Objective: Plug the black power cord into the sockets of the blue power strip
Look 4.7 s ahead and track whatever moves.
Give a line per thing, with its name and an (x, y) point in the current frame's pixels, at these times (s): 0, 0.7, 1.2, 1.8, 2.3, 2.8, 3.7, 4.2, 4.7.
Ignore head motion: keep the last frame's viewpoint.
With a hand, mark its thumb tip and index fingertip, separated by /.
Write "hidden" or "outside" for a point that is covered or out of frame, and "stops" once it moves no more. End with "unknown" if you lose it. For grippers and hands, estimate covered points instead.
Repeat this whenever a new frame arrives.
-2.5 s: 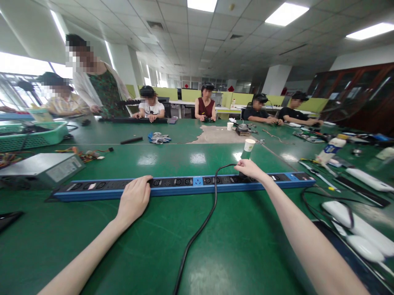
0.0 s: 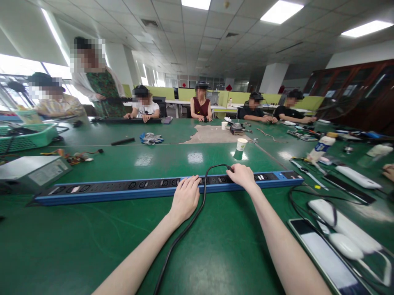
black power cord: (199, 211) (210, 220) (228, 222) (232, 226) (230, 226) (243, 228) (265, 230) (264, 228) (271, 221)
right hand: (228, 170)/(232, 175) (252, 167)/(247, 169) (255, 178)/(254, 173) (251, 178)/(249, 175) (248, 179)/(249, 176) unknown

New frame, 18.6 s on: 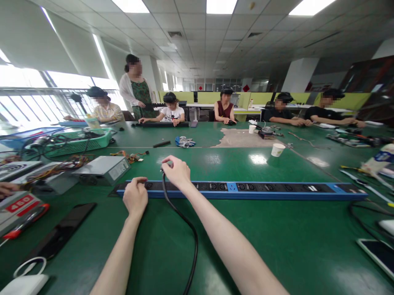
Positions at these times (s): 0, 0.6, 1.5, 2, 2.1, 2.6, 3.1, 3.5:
black power cord: (191, 226) (160, 216) (152, 212) (150, 215) (150, 215) (152, 216) stops
left hand: (142, 182)/(148, 179) (177, 173)/(170, 186) (151, 176)/(155, 174) unknown
right hand: (165, 165)/(164, 164) (179, 164)/(182, 170) (175, 165)/(172, 169) (162, 178)/(168, 177) (160, 177)/(167, 177) stops

